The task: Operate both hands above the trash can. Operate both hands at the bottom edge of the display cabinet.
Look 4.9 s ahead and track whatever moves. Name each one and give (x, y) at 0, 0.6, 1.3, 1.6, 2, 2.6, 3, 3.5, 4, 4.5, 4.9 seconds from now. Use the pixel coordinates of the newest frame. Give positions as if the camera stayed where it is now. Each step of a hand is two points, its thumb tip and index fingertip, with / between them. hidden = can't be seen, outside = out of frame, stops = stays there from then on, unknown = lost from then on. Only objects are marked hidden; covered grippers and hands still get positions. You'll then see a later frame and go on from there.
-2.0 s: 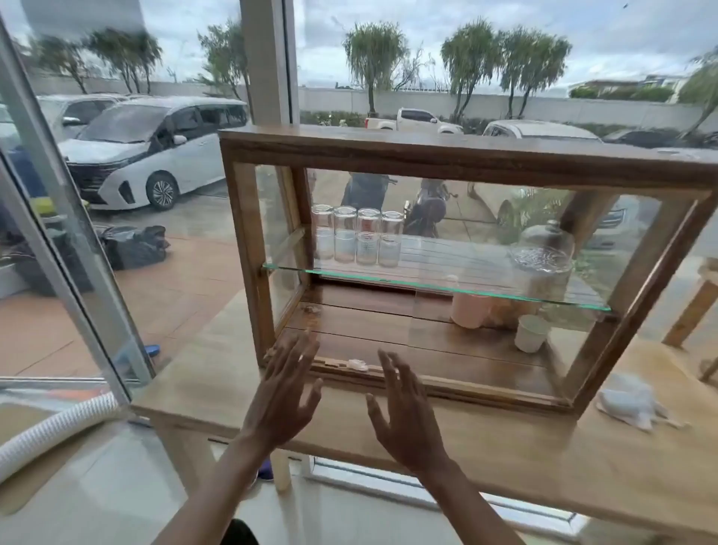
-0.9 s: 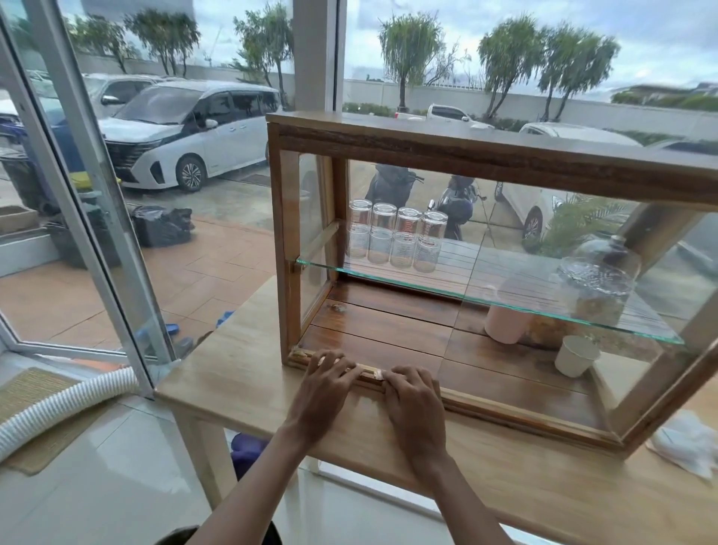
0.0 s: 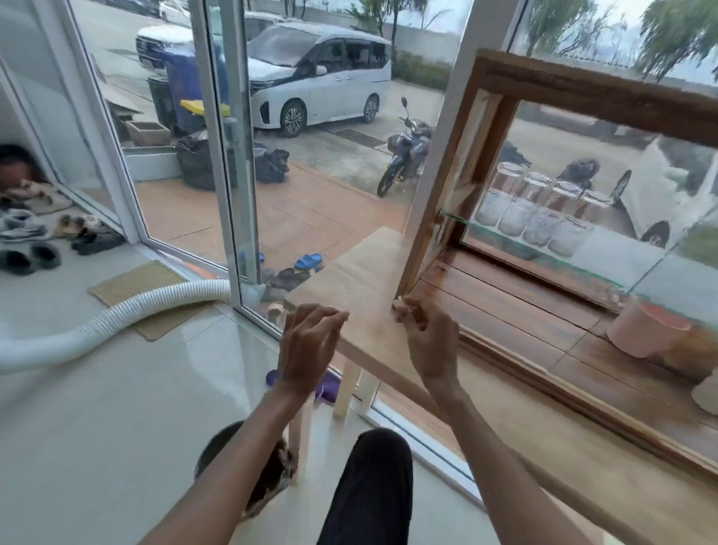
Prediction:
small white paper scrap: (399, 309) (264, 375) (274, 408) (263, 411) (239, 415) hidden hidden hidden hidden hidden hidden
tiny pale debris scrap: (346, 314) (201, 387) (216, 421) hidden hidden hidden hidden hidden hidden hidden hidden
left hand: (339, 321)/(343, 315) (196, 396)/(200, 392) (212, 418)/(209, 418) (193, 431)/(195, 430) (168, 439)/(170, 441) (157, 384)/(131, 354) (197, 309)/(164, 263) (382, 328)/(375, 275) (404, 322)/(422, 298) (406, 315)/(419, 308) (405, 308)/(415, 304)
right hand: (400, 310)/(400, 303) (265, 374)/(262, 374) (271, 407)/(270, 409) (260, 412)/(258, 412) (255, 397)/(256, 388) (229, 342)/(235, 319) (273, 294)/(291, 248) (427, 326)/(444, 289) (446, 329)/(448, 305) (444, 324)/(444, 321) (445, 328)/(447, 323)

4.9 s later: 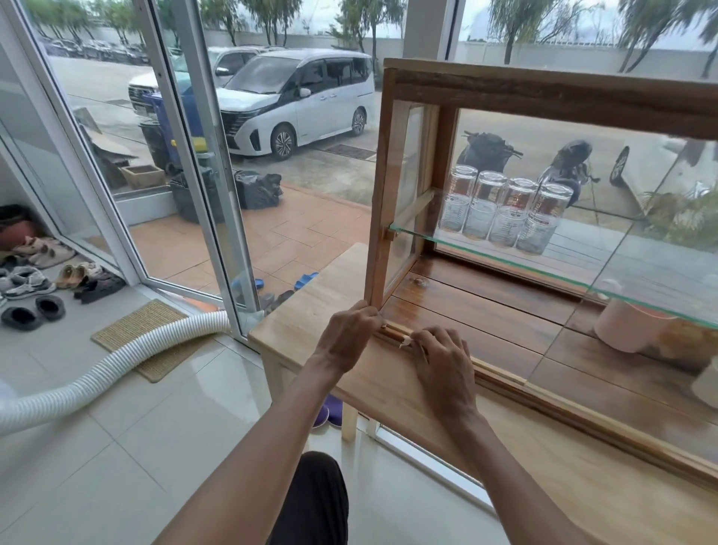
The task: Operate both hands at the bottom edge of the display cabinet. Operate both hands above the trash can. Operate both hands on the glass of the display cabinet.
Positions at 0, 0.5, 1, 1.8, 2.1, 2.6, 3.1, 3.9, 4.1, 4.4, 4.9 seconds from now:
small beige debris scrap: (406, 342) (372, 330) (212, 395) (196, 486) hidden hidden hidden hidden hidden hidden hidden
thin pale debris sliver: hidden hidden (129, 425) (113, 524) (158, 509) (167, 471) hidden hidden hidden hidden hidden
left hand: (370, 330)/(380, 325) (312, 343)/(318, 338) (136, 427)/(138, 421) (133, 514)/(135, 516) (162, 507)/(163, 505) (177, 459)/(181, 461) (144, 459)/(132, 441) (208, 370)/(180, 319) (295, 365)/(271, 311) (397, 367)/(387, 305) (581, 346)/(604, 261)
right hand: (414, 346)/(415, 341) (384, 340)/(384, 330) (224, 396)/(221, 395) (225, 435)/(224, 433) (237, 428)/(237, 426) (236, 419)/(235, 421) (201, 425)/(219, 395) (279, 351)/(307, 298) (355, 361)/(376, 306) (477, 378)/(496, 317) (705, 349)/outside

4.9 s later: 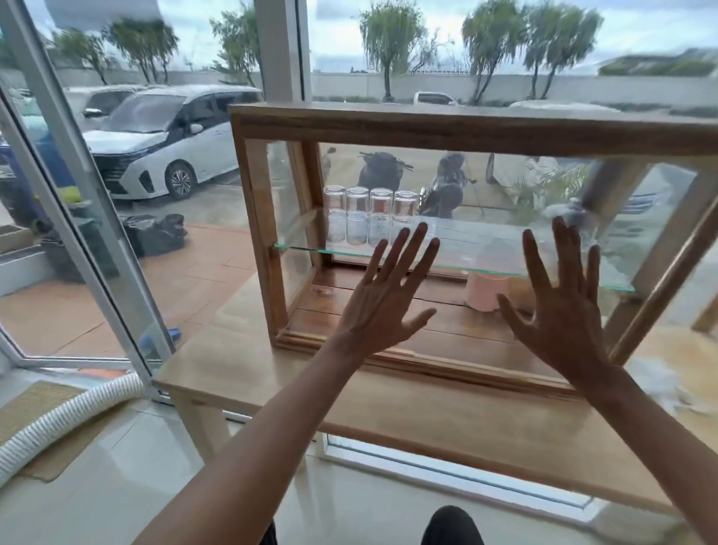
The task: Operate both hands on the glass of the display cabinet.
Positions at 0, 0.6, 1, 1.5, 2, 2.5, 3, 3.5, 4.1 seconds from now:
left hand: (431, 309)/(428, 241) (452, 301)/(457, 228) (414, 292)/(413, 221) (394, 289)/(392, 219) (360, 286)/(354, 213) (318, 282)/(307, 210) (291, 288)/(284, 211) (309, 291)/(284, 207) (343, 299)/(315, 202)
right hand: (503, 291)/(534, 230) (525, 281)/(576, 225) (509, 265)/(543, 218) (525, 257)/(566, 211) (481, 263)/(507, 210) (431, 265)/(448, 206) (397, 264)/(418, 203) (377, 270)/(406, 206) (408, 279)/(408, 218)

